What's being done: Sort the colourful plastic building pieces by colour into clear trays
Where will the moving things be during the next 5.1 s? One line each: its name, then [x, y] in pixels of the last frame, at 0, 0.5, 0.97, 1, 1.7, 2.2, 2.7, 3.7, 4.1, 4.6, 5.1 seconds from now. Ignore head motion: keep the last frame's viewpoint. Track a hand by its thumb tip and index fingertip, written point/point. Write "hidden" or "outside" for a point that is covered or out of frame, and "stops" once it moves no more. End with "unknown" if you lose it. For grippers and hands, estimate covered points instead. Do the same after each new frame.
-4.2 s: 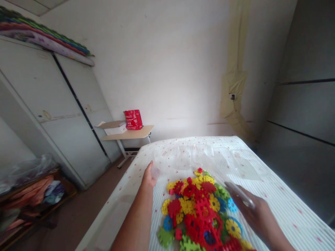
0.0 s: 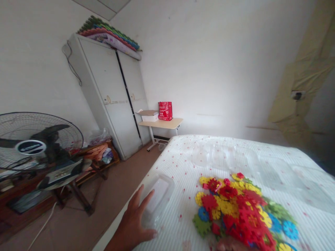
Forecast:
pile of colourful plastic building pieces: [241, 213] [241, 213] [241, 213] [241, 213] [242, 222] [246, 228] [241, 217] [231, 220] [229, 221] [226, 223] [226, 217]
clear plastic lid with white label: [157, 196] [161, 186] [172, 171] stops
left hand: [151, 231]/[152, 193] [157, 212]/[158, 187] [171, 191]/[168, 170] [173, 193]/[170, 172] outside/[227, 199] [237, 224]/[233, 196] [238, 217]/[224, 183] [197, 203]/[192, 183] [209, 192]/[202, 179] [216, 188]/[209, 177] [211, 176]/[207, 171]

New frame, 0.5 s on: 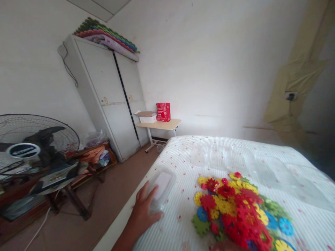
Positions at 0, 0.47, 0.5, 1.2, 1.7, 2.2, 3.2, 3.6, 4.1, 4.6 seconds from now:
pile of colourful plastic building pieces: [238, 213] [238, 213] [238, 213] [240, 221] [244, 226] [239, 215] [229, 219] [228, 220] [225, 223] [224, 216]
clear plastic lid with white label: [160, 187] [170, 172] stops
left hand: [156, 213]/[157, 188] [169, 192]/[167, 171] [172, 194]/[169, 173] outside/[226, 199] [235, 223]/[231, 195] [236, 216]/[222, 183] [196, 203]/[190, 184] [208, 192]/[201, 179] [214, 188]/[207, 177] [209, 176]/[205, 171]

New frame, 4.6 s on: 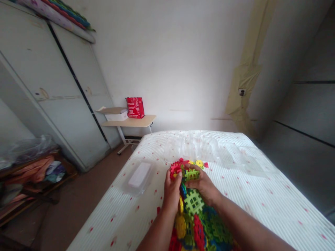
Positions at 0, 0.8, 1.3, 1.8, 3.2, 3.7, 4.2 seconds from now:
pile of colourful plastic building pieces: [193, 209] [198, 216] [198, 217] [200, 204] hidden hidden [197, 206]
left hand: [179, 172]/[177, 167] [174, 169]/[181, 174] outside/[174, 221] [195, 240]/[190, 205] unknown
right hand: [186, 183]/[186, 166] outside/[221, 209] unknown

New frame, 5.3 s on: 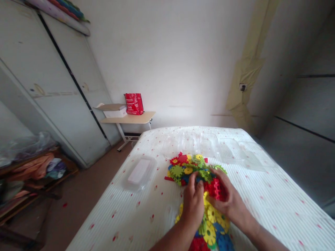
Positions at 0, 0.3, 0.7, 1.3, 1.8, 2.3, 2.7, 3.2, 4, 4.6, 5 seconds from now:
pile of colourful plastic building pieces: [204, 199] [205, 197] [198, 197] [196, 193] [196, 194] [196, 192] [192, 195] [194, 194] [195, 198] [205, 202] [209, 208]
left hand: [199, 181]/[197, 173] [195, 188]/[201, 180] [178, 167]/[181, 165] [183, 159]/[180, 156] [191, 163]/[190, 160] [181, 158]/[182, 170] [173, 163]/[175, 159] [176, 160]/[178, 158] [183, 171]/[184, 164] [200, 177]/[203, 168] [202, 220]/[206, 204]
right hand: [210, 194]/[211, 170] [207, 198]/[204, 171] [201, 162]/[199, 159] [186, 167]/[190, 162] [193, 174]/[190, 160] [194, 161]/[192, 163] [179, 163]/[175, 158] [184, 174]/[180, 170] [187, 167]/[186, 161] [210, 188]/[205, 189] outside/[225, 214]

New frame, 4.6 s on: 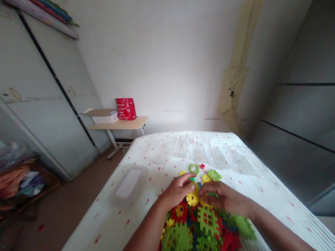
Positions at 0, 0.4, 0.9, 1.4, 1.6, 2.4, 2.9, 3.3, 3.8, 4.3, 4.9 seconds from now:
pile of colourful plastic building pieces: [200, 216] [204, 223] [200, 223] [200, 209] [200, 208] [196, 207] [190, 209] [193, 204] stops
left hand: [195, 187]/[197, 177] [197, 240]/[200, 220] outside/[204, 249] [217, 242]/[211, 207] [216, 227]/[211, 198] [175, 204]/[170, 188] [160, 195]/[161, 186] [158, 196]/[160, 187] [156, 195]/[160, 189] [165, 168]/[169, 164] [178, 157]/[179, 156]
right hand: [205, 201]/[199, 202] outside/[220, 229] outside [221, 230]/[209, 210] [225, 219]/[220, 194] [213, 200]/[207, 187] [205, 190]/[198, 185] [216, 179]/[211, 171] [216, 181]/[213, 183] [217, 165]/[212, 162] [202, 159]/[197, 159]

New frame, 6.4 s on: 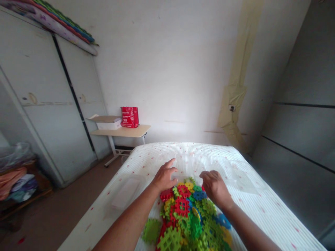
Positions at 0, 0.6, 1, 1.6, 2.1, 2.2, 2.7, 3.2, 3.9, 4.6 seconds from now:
pile of colourful plastic building pieces: [191, 219] [190, 223] [191, 224] [191, 225] [189, 226] [189, 226] [189, 232] [189, 230] [194, 248] [196, 250]
left hand: [176, 179]/[178, 173] [181, 198]/[179, 186] [182, 196]/[180, 184] [181, 189]/[180, 181] [182, 197]/[179, 187] [181, 199]/[179, 187] [180, 207]/[179, 194] [183, 194]/[181, 185] [182, 204]/[184, 195] [159, 242]/[160, 228]
right hand: [203, 181]/[198, 179] [186, 192]/[189, 191] [187, 197]/[189, 191] [194, 205]/[193, 201] [198, 199]/[197, 189] [198, 201]/[197, 190] [198, 210]/[197, 205] [192, 199]/[193, 191] [208, 203]/[201, 200] [228, 233]/[221, 218]

